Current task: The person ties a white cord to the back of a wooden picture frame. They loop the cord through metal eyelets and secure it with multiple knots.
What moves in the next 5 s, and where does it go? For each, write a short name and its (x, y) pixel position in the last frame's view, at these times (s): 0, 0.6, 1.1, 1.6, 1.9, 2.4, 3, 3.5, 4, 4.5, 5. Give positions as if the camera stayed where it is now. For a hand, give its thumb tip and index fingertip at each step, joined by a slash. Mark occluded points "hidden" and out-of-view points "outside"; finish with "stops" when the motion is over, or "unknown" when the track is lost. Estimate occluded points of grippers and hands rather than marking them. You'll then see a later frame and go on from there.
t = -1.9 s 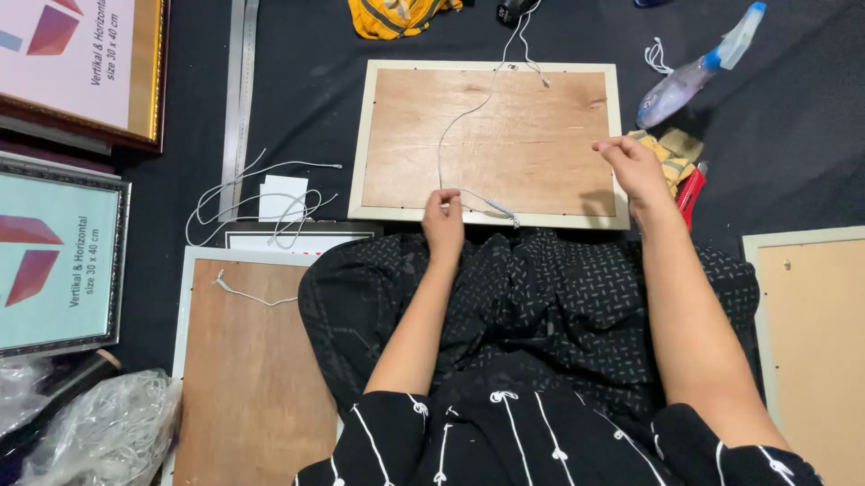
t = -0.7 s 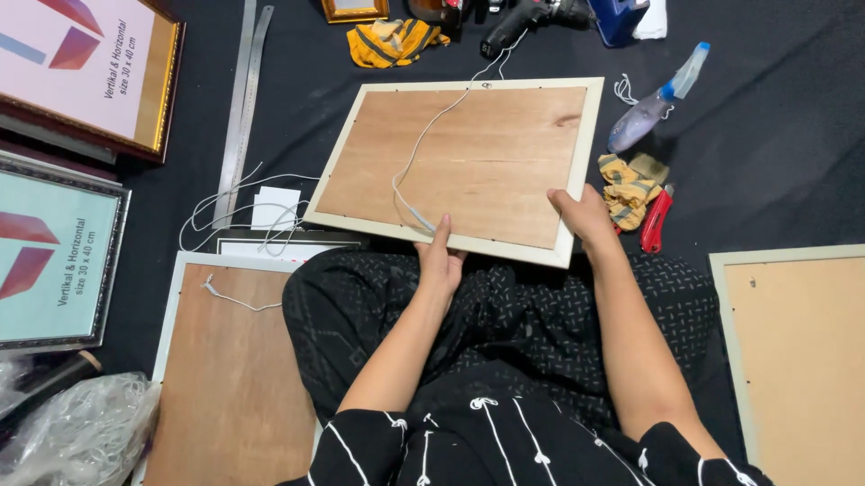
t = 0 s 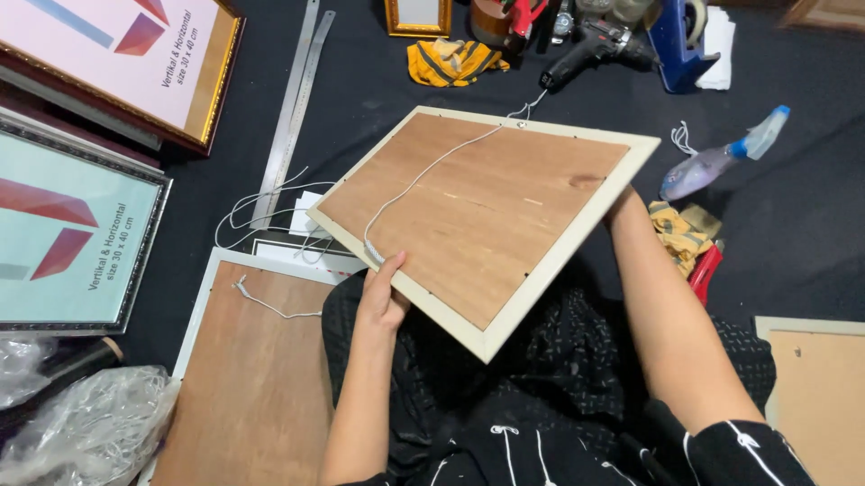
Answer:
cream picture frame with plywood back: (476, 216) (468, 231) (537, 221) (553, 224) (561, 213) (553, 202) (558, 182) (548, 178) (550, 179) (557, 190) (558, 189)
white cord: (430, 167) (430, 167) (550, 177) (584, 183) (591, 178) (578, 177) (567, 173) (562, 184) (581, 185) (574, 195) (559, 195)
left hand: (405, 248)/(399, 239) (384, 239)/(380, 223) (460, 210)/(446, 191) (491, 177)/(485, 157) (508, 156)/(503, 136) (500, 146)/(497, 128) (563, 221)/(573, 213) (511, 240)/(496, 231) (505, 245)/(505, 239) (512, 256)/(518, 264) (528, 266)/(540, 280)
right hand: (578, 148)/(562, 145) (550, 173)/(538, 188) (640, 220)/(622, 231) (639, 240)/(623, 250) (626, 237)/(613, 247) (607, 228)/(585, 245) (582, 224)/(564, 237) (551, 226)/(534, 235) (633, 253)/(619, 254) (593, 260)/(588, 254) (551, 262)/(551, 257)

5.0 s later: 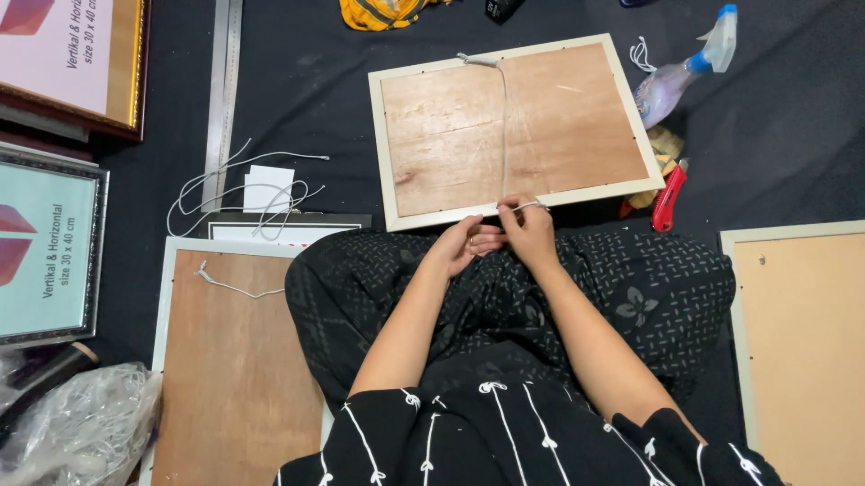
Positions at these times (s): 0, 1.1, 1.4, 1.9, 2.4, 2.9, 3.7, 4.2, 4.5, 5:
white cord: (506, 135) (458, 151) (442, 126) (381, 113) (403, 121) (416, 115) (420, 116) stops
left hand: (484, 215)/(499, 228) (450, 150)/(458, 151) (411, 119)/(416, 121) (312, 102)/(310, 91) (496, 187)/(494, 192) (472, 203)/(473, 196) (479, 218)/(476, 211) (480, 221)/(480, 214) (470, 209)/(471, 201) (479, 212)/(473, 206)
right hand: (502, 207)/(502, 202) (524, 200)/(538, 155) (525, 180)/(519, 185) (607, 177)/(609, 195) (485, 197)/(484, 206) (506, 176)/(502, 165) (493, 188)/(497, 180) (481, 199)/(480, 191) stops

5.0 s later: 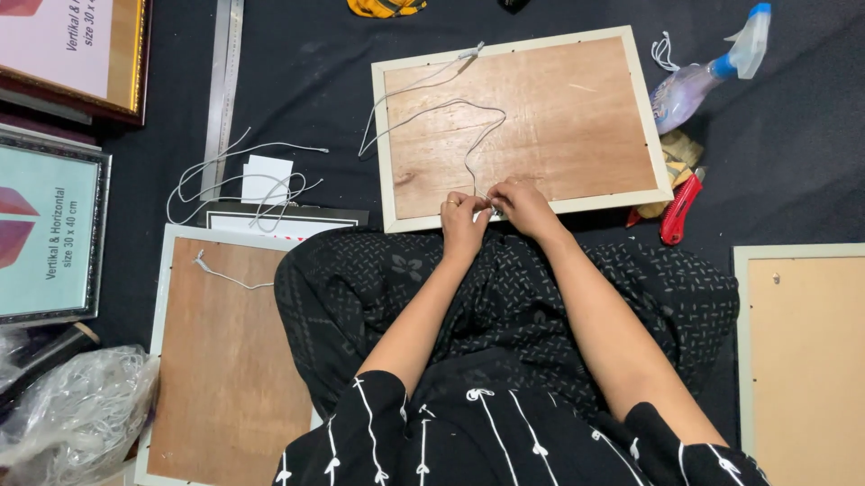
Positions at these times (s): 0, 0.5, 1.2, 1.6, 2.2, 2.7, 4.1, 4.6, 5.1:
white cord: (438, 107) (440, 105) (436, 107) (436, 109) (436, 109) (456, 121) (543, 186) (514, 219) (507, 198)
left hand: (490, 213)/(483, 207) (487, 217)/(487, 212) (488, 221)/(489, 215) (489, 222)/(491, 216) (485, 223)/(491, 213) (496, 223)/(493, 192) (491, 209)/(487, 212) (555, 236)/(555, 241) (488, 144)/(495, 125)
right hand: (491, 202)/(490, 199) (492, 203)/(495, 201) (494, 199)/(495, 193) (501, 219)/(504, 211) (494, 214)/(503, 212) (558, 177)/(561, 175) (727, 136)/(717, 125) (537, 165)/(543, 171) (518, 183)/(515, 185)

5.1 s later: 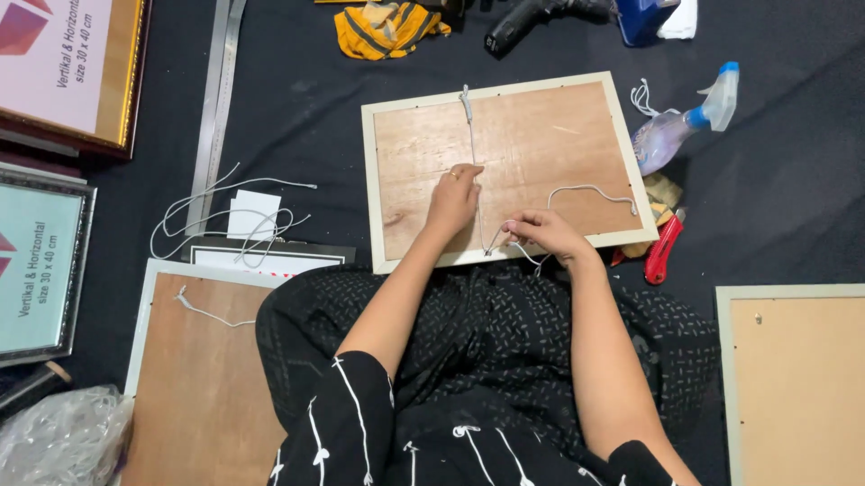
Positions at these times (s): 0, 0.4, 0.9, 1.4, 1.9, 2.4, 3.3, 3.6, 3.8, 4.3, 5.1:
white cord: (495, 240) (500, 227) (498, 240) (482, 255) (477, 254) (479, 235) (479, 220) stops
left hand: (476, 187)/(482, 168) (480, 196)/(475, 170) (494, 248)/(489, 247) (481, 258)/(479, 256) (478, 261)/(477, 260) (478, 227)/(467, 226) (479, 218)/(471, 220) (477, 214)/(472, 216) (470, 214)/(475, 216) (482, 223)/(482, 220) (475, 219)/(474, 216)
right hand: (505, 226)/(502, 227) (523, 194)/(513, 203) (526, 195)/(518, 189) (498, 254)/(493, 235) (482, 264)/(482, 252) (482, 237)/(486, 233) (483, 205)/(487, 203) (481, 204)/(486, 202) (481, 203)/(486, 202) (479, 204)/(484, 202) (477, 217)/(476, 212)

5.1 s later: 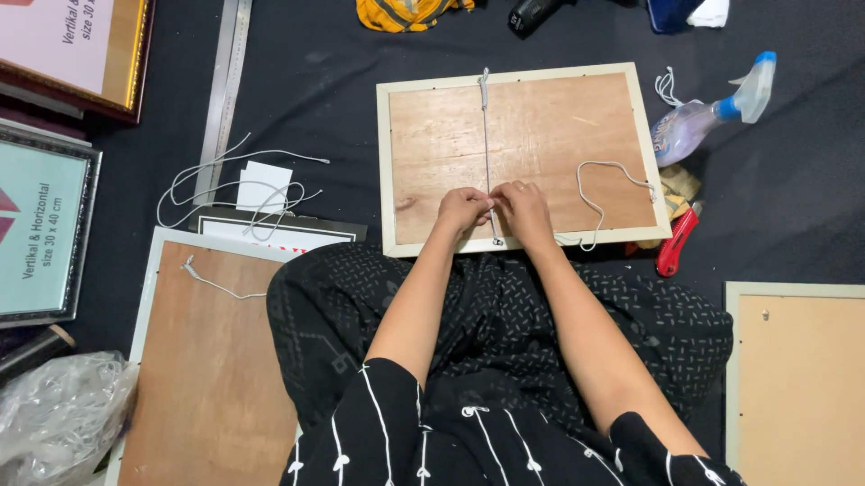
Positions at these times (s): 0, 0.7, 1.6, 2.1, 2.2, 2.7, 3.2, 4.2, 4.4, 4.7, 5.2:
right hand: (494, 200)/(494, 195) (495, 207)/(496, 203) (483, 218)/(486, 212) (487, 208)/(489, 205) (490, 211)/(492, 210) (561, 161)/(562, 175) (677, 136)/(661, 154) (492, 209)/(494, 205) (492, 206)/(496, 204) (489, 199)/(494, 199) (491, 195)/(496, 196)

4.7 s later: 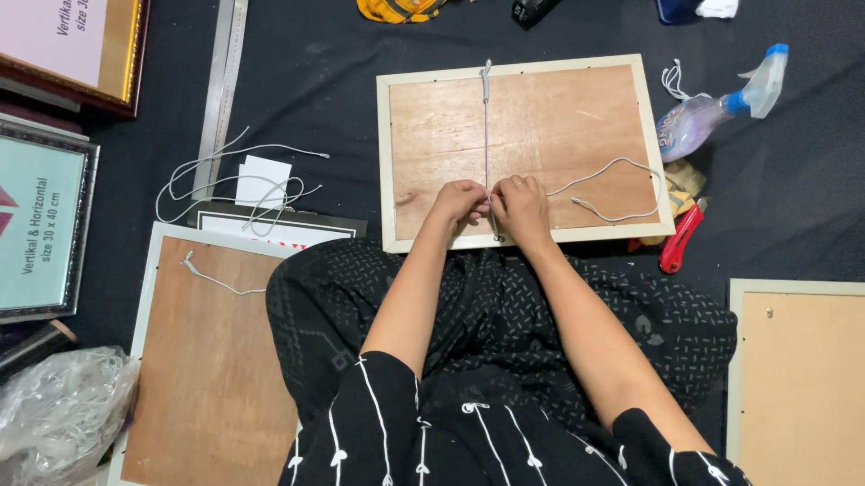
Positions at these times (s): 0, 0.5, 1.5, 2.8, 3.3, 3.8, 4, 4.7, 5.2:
right hand: (492, 197)/(498, 196) (495, 192)/(500, 193) (493, 197)/(496, 197) (487, 205)/(496, 207) (492, 199)/(496, 203) (546, 160)/(541, 169) (566, 157)/(565, 167) (658, 142)/(649, 157) (632, 149)/(633, 152)

